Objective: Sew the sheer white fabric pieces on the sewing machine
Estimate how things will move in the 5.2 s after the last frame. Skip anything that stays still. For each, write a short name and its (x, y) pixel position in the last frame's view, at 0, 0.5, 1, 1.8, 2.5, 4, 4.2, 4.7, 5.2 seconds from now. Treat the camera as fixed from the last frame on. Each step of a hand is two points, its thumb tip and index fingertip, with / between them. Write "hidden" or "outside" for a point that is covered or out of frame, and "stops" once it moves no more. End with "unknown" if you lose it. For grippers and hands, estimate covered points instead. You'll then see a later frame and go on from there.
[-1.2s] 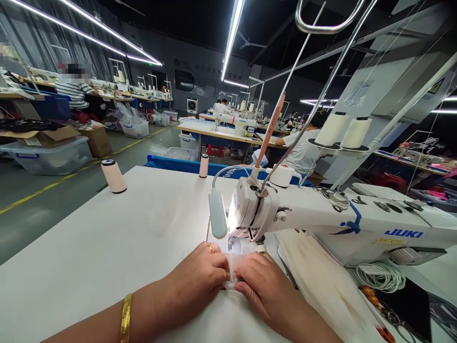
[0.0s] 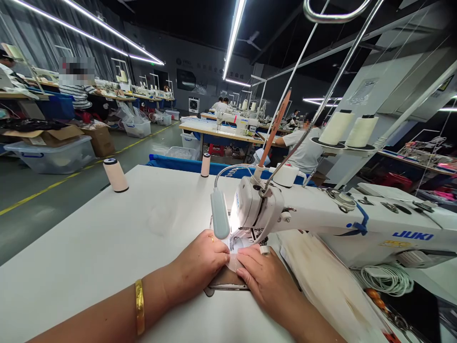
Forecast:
sheer white fabric piece: (234, 257) (234, 253) (228, 267) (234, 271) (233, 265) (223, 250) (211, 269) (210, 274) (220, 269)
left hand: (223, 257)/(227, 268) (224, 249)/(226, 260) (225, 279)/(217, 279) (226, 268)/(222, 279) (218, 283)/(222, 296) (216, 276)/(220, 269) (224, 314)/(223, 325) (200, 236)/(197, 231) (216, 252)/(212, 244)
right hand: (243, 265)/(239, 270) (243, 262)/(235, 255) (243, 276)/(228, 265) (251, 273)/(237, 272) (246, 281)/(234, 284) (246, 270)/(228, 259) (235, 292)/(217, 285) (234, 297)/(223, 302) (239, 297)/(226, 306)

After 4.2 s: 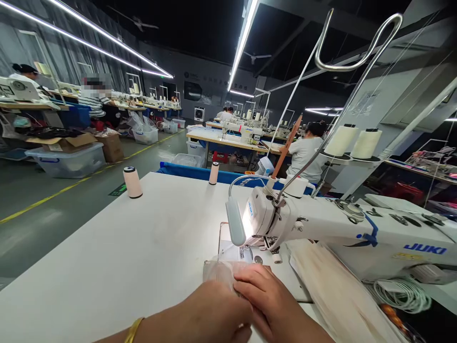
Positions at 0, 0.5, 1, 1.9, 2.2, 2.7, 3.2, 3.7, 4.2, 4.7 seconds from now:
sheer white fabric piece: (225, 274) (225, 279) (234, 275) (245, 297) (248, 296) (247, 295) (247, 296) (249, 298) (253, 313) (247, 298)
left hand: (239, 320)/(239, 331) (213, 242)/(210, 237) (229, 258)/(225, 251) (241, 269)/(234, 280) (245, 270)/(250, 269) (243, 268)/(250, 270) (241, 265)/(242, 277) (246, 269)/(245, 279) (251, 289)/(245, 299) (237, 271)/(237, 286)
right hand: (250, 299)/(233, 290) (249, 303)/(238, 307) (254, 303)/(242, 311) (250, 281)/(247, 273) (256, 275)/(255, 283) (256, 276)/(255, 285) (255, 277)/(253, 276) (257, 275)/(254, 280) (262, 286)/(262, 292) (255, 267)/(254, 270)

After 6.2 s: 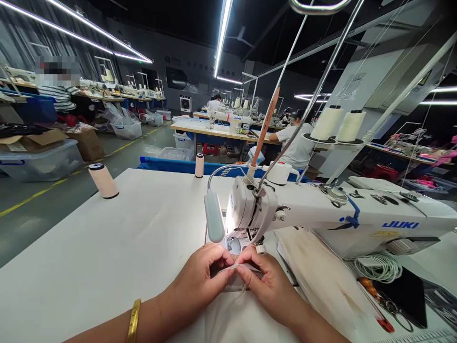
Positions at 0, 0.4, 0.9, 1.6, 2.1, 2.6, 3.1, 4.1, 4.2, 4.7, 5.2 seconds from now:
sheer white fabric piece: (234, 293) (234, 294) (232, 297) (233, 294) (233, 292) (233, 293) (233, 293) (231, 292) (232, 293) (238, 318) (241, 333)
left hand: (234, 269)/(231, 269) (233, 271)/(227, 272) (232, 270)/(226, 273) (233, 265)/(237, 264) (231, 263)/(240, 264) (229, 262)/(236, 273) (233, 263)/(240, 269) (235, 261)/(229, 270) (236, 262)/(229, 270) (247, 281)/(234, 293) unknown
right hand: (239, 265)/(237, 271) (239, 266)/(235, 271) (239, 269)/(235, 273) (240, 266)/(238, 272) (240, 264)/(240, 272) (239, 265)/(240, 273) (238, 265)/(236, 265) (235, 268)/(232, 260) (235, 267)/(233, 265) (243, 276)/(247, 285) (245, 286)/(250, 297)

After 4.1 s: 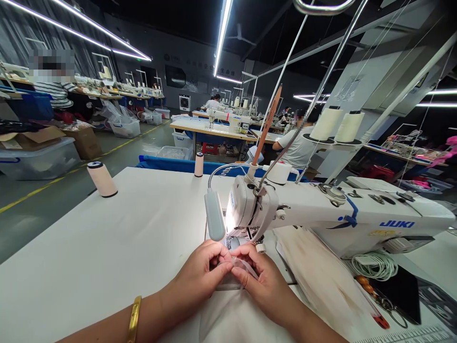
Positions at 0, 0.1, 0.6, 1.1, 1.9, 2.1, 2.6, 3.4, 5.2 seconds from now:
sheer white fabric piece: (231, 291) (232, 291) (238, 316) (241, 331) (232, 286) (232, 281) (233, 276) (232, 268) (232, 259)
left hand: (235, 259)/(229, 269) (236, 261)/(229, 269) (248, 279)/(234, 291) unknown
right hand: (235, 267)/(232, 258) (235, 266)/(232, 263) (244, 275)/(247, 283) (245, 285)/(250, 295) (241, 263)/(229, 263) (241, 259)/(229, 256) (244, 255)/(233, 251) (243, 272)/(242, 281) (237, 276)/(235, 278)

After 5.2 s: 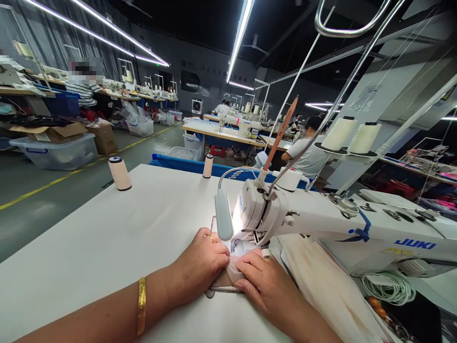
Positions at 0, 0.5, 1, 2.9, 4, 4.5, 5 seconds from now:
sheer white fabric piece: (236, 261) (233, 259) (232, 257) (233, 261) (219, 269) outside (137, 243)
right hand: (241, 279)/(238, 280) (240, 273)/(234, 270) (242, 269)/(234, 261) (249, 268)/(233, 263) (237, 288)/(225, 264) (161, 324)/(173, 313) (160, 210)/(167, 215)

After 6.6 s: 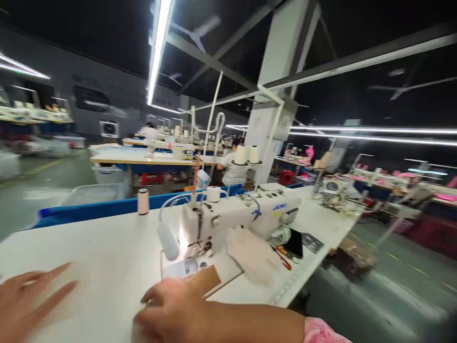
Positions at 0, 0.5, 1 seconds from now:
sheer white fabric piece: (250, 252) (255, 251) (230, 303)
right hand: (137, 324)/(137, 308) (277, 249)/(272, 246) (249, 284)/(242, 278)

